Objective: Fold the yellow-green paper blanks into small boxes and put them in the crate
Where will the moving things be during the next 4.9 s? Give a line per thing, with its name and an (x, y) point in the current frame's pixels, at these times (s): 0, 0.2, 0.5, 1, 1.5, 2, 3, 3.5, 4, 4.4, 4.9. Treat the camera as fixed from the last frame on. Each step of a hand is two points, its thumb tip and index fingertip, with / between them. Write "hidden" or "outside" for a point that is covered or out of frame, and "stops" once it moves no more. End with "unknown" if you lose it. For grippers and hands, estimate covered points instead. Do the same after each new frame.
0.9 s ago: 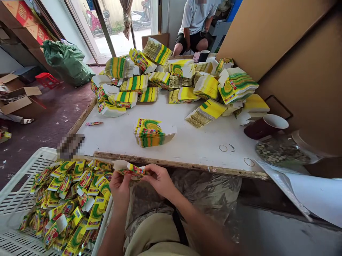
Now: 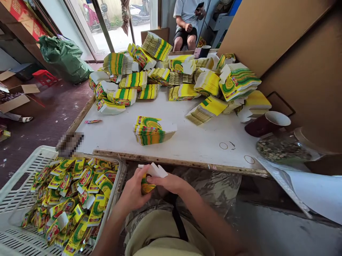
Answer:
yellow-green paper box blank: (150, 178) (150, 179) (145, 180) (134, 177) (136, 171) (143, 166) (77, 191) stops
yellow-green paper box blank: (152, 124) (152, 124) (152, 124) (152, 124) (152, 124) (152, 124) (152, 124) (140, 142) (130, 168) (142, 173) (156, 179)
left hand: (149, 188)/(148, 167) (149, 191)/(150, 177) (149, 183)/(129, 159) (114, 167)/(120, 161) (115, 162)/(120, 160) (140, 167)/(140, 164) (80, 188)/(60, 188) (132, 170)/(128, 154) (122, 167)/(131, 162) (127, 187)/(125, 158) (156, 191)/(152, 168)
right hand: (147, 179)/(139, 172) (150, 175)/(142, 162) (150, 180)/(139, 166) (143, 191)/(138, 175) (144, 184)/(141, 173) (154, 174)/(150, 173) (158, 132)/(157, 123) (149, 152)/(149, 137) (139, 179)/(139, 172) (156, 170)/(152, 172) (150, 173)/(145, 162)

